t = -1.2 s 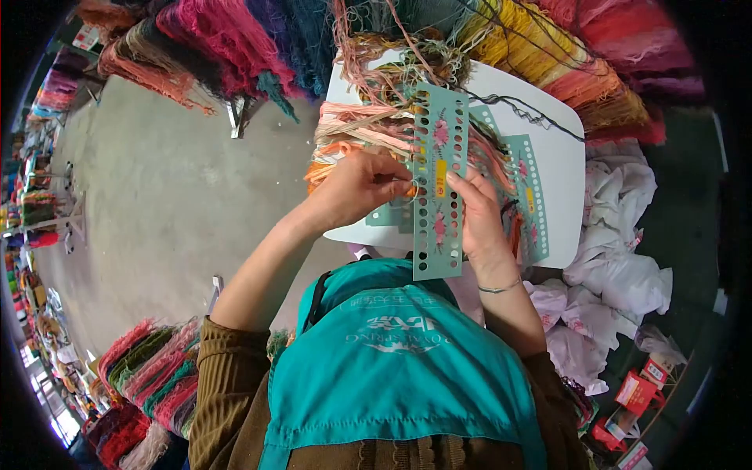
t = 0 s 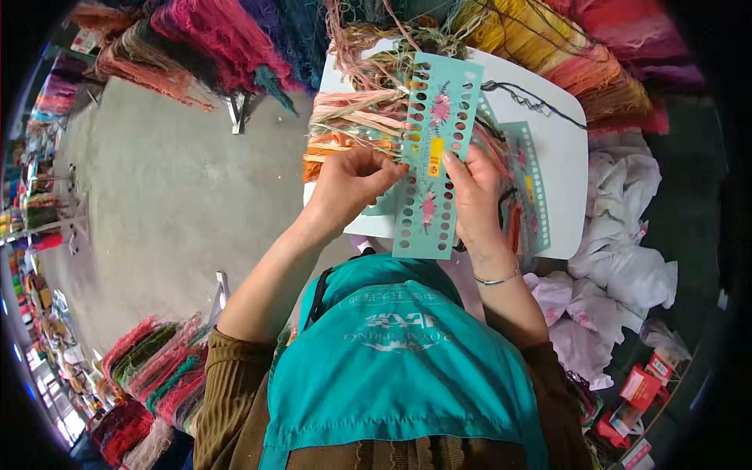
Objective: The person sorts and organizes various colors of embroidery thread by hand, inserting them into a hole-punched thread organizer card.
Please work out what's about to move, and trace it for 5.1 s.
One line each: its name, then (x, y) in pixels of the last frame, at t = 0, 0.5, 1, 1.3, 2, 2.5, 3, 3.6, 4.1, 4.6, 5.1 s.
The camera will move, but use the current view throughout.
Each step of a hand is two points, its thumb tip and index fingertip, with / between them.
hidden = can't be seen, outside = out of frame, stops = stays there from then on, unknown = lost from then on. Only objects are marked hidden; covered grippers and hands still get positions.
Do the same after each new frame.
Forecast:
teal floral thread organizer card: (436, 155) (445, 163) (450, 158) (448, 156) (451, 159) (447, 158) (445, 156) (450, 152) stops
orange embroidery thread bundle: (401, 169) (404, 172) (369, 166) (371, 163) (380, 167) (376, 172) (382, 167) (314, 160) (381, 166) (383, 162) (374, 174)
left hand: (399, 169)/(392, 176) (394, 172)/(395, 172) (304, 169)/(307, 168) (318, 174)/(320, 171) (357, 171)/(351, 163) (345, 186)/(347, 174) (340, 179)/(343, 167) (152, 221)/(161, 205) (158, 231)/(159, 217) (381, 178)/(375, 166) (327, 181)/(335, 180)
right hand: (447, 154)/(437, 146) (451, 160)/(439, 148) (458, 156)/(448, 140) (455, 153)/(444, 134) (458, 158)/(447, 141) (456, 157)/(445, 143) (453, 155)/(442, 141) (456, 149)/(447, 128) (459, 146)/(449, 131) (453, 149)/(443, 126) (459, 147)/(449, 133)

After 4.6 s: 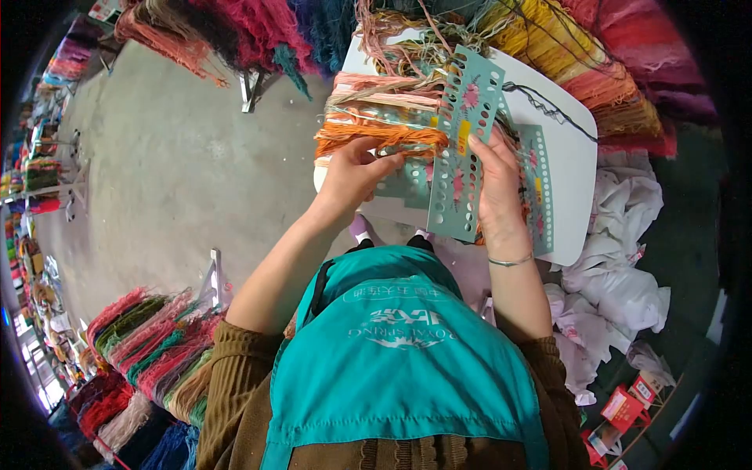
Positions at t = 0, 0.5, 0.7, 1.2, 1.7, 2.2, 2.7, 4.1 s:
orange embroidery thread bundle: (399, 143) (392, 151) (363, 144) (161, 202) (263, 183) (321, 187) (354, 214) (442, 154)
left hand: (397, 158)/(391, 147) (345, 152)/(352, 152) (265, 143)/(277, 152) (59, 245)/(57, 229) (219, 184)/(269, 153) (312, 183)/(337, 168) (294, 185)/(323, 153) (425, 153)/(428, 151)
right hand: (471, 138)/(463, 115) (477, 138)/(468, 123) (474, 138)/(465, 127) (475, 142)/(466, 134) (355, 183)/(355, 172) (349, 224)/(359, 221) (469, 210)/(466, 215) (458, 154)/(462, 154)

